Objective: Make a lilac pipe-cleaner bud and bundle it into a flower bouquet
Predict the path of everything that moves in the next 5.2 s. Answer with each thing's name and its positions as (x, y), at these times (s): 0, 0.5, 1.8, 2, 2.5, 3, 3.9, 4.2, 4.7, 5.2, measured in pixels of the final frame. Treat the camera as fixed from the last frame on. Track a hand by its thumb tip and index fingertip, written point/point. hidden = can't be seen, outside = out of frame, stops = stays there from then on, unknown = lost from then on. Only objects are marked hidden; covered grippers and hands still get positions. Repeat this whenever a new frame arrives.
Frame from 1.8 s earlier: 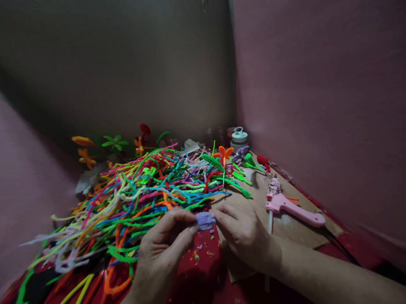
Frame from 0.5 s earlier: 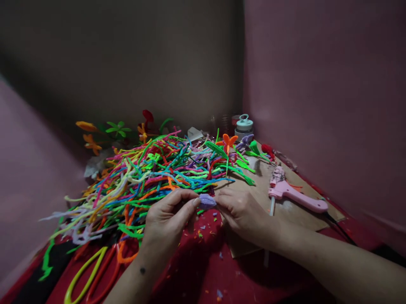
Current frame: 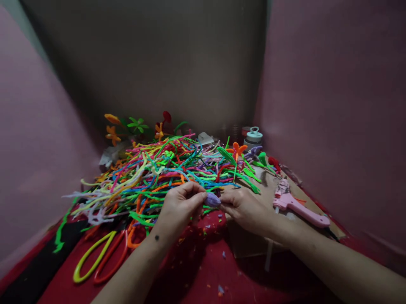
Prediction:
lilac pipe-cleaner bud: (213, 200) (215, 196) (246, 159) (239, 167) (234, 171) (233, 173) stops
left hand: (209, 193)/(207, 197) (197, 182)/(197, 190) (215, 204)/(220, 207) (217, 231)/(230, 238) (165, 229)/(170, 234) (166, 207)/(168, 208) (174, 212)/(174, 215) (176, 215)/(175, 217) (165, 214)/(165, 219) (150, 217)/(141, 230)
right hand: (221, 205)/(223, 216) (222, 209)/(221, 215) (247, 169)/(242, 170) (239, 179)/(234, 180) (236, 185)/(231, 184) (235, 187)/(230, 187) stops

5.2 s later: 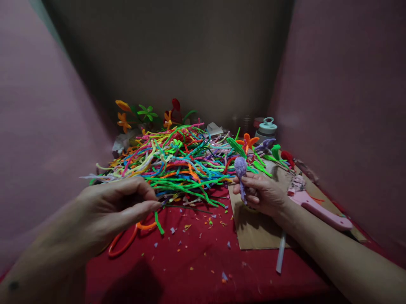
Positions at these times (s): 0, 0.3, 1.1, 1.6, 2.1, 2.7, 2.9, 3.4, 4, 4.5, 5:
lilac pipe-cleaner bud: (240, 166) (241, 166) (249, 159) (252, 162) (252, 162) (252, 162) (253, 162) (253, 162) (249, 162) (249, 162) (245, 164)
thin dark green stem wire: (164, 203) (188, 198) (236, 188) (233, 188) (233, 189) (235, 188) (236, 188) hidden hidden hidden hidden
left hand: (157, 202)/(149, 214) (187, 199)/(186, 205) (234, 193)/(238, 195) (235, 193)/(234, 194) (235, 194)/(233, 195) (239, 192)/(236, 193) (239, 190)/(234, 187) (236, 188)/(234, 185) (228, 194)/(239, 176) (228, 198)/(236, 177) (231, 191)/(229, 180)
right hand: (241, 179)/(236, 181) (242, 178)/(237, 180) (247, 170)/(239, 169) (245, 171)/(239, 171) (245, 172)/(242, 172) (245, 169)/(243, 173) (245, 170)/(243, 173) (243, 175)/(242, 176) (245, 171)/(240, 180) (245, 170)/(242, 179) (243, 173)/(240, 185)

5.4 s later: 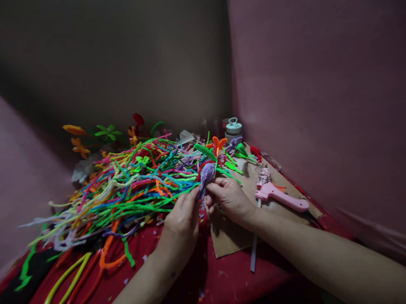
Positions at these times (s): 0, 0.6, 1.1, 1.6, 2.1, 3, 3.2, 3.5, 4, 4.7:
left hand: (199, 205)/(204, 188) (200, 206)/(202, 188) (199, 204)/(201, 190) (195, 206)/(200, 194) (197, 207)/(203, 194) (205, 203)/(202, 203) (205, 200)/(205, 200) (205, 190)/(204, 200) (207, 194)/(206, 200) (199, 192)/(203, 185)
right hand: (204, 185)/(206, 196) (203, 185)/(206, 199) (203, 190)/(206, 204) (201, 191)/(195, 194) (201, 189)/(196, 193) (200, 191)/(201, 196) (202, 189)/(204, 192) (201, 188)/(204, 191) (201, 191)/(203, 191) (202, 190)/(208, 192)

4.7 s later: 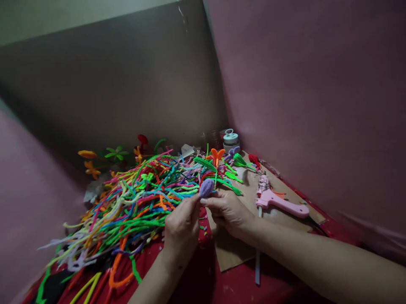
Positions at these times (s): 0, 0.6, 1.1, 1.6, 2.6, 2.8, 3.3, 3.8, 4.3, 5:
lilac pipe-cleaner bud: (207, 188) (207, 193) (178, 186) (179, 188) (173, 188) (179, 190) (174, 186) stops
thin dark green stem wire: hidden hidden hidden hidden hidden hidden (175, 235) (185, 241) (178, 239) (178, 242)
small yellow-and-white tape roll: hidden (224, 217) (224, 217) (220, 217) (198, 212) (198, 217) (201, 212) (204, 210) (207, 223) (210, 218)
left hand: (200, 205)/(204, 197) (203, 208)/(205, 209) (181, 198)/(178, 201) (181, 201)/(179, 203) (175, 201)/(181, 196) (178, 203)/(184, 198) (179, 199)/(179, 200) (184, 204)/(183, 203) (181, 204)/(181, 205) (181, 201)/(182, 202)
right hand: (202, 202)/(209, 204) (203, 195)/(205, 198) (219, 169)/(217, 168) (227, 221)/(213, 209) (197, 205)/(196, 208) (199, 207)/(204, 217) (198, 212)/(190, 209) (200, 213)/(199, 212) (199, 219)/(200, 224) (195, 208)/(202, 212)

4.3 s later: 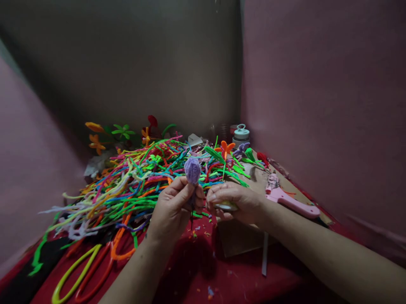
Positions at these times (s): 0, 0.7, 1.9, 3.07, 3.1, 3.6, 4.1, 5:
lilac pipe-cleaner bud: (192, 170) (192, 169) (207, 174) (215, 188) (215, 187) (214, 181) (211, 178) (212, 177)
left hand: (196, 185)/(195, 186) (197, 181)/(196, 184) (205, 187)/(206, 194) (208, 197)/(208, 209) (208, 196)/(208, 209) (210, 188)/(209, 202) (208, 191)/(205, 190) (205, 196)/(207, 197)
right hand: (212, 202)/(213, 207) (209, 191)/(215, 196) (207, 187)/(209, 194) (210, 200)/(208, 200) (210, 198)/(208, 199) (209, 195)/(206, 192) (208, 194)/(203, 189) (209, 194)/(211, 191)

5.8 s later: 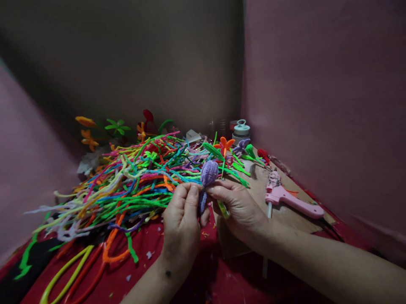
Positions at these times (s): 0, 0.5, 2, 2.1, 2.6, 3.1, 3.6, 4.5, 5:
thin dark green stem wire: hidden hidden (180, 239) (178, 240) (171, 246) (174, 251) (186, 238) hidden hidden
small yellow-and-white tape roll: (223, 208) (224, 207) (225, 198) (224, 197) (221, 199) (222, 203) (224, 206) (223, 206) (225, 201)
left hand: (202, 186)/(203, 194) (208, 203)/(205, 187) (203, 191)/(201, 190) (202, 192)/(202, 189) (195, 192)/(193, 193) (202, 198)/(201, 196) (206, 197)/(207, 209) (204, 202)/(211, 191) (201, 195)/(203, 192)
right hand: (207, 189)/(203, 184) (209, 191)/(208, 188) (218, 197)/(209, 192) (218, 198)/(206, 190) (214, 194)/(204, 192) (206, 194)/(205, 185) (208, 196)/(208, 191) (209, 188)/(205, 191) (212, 189)/(210, 191)

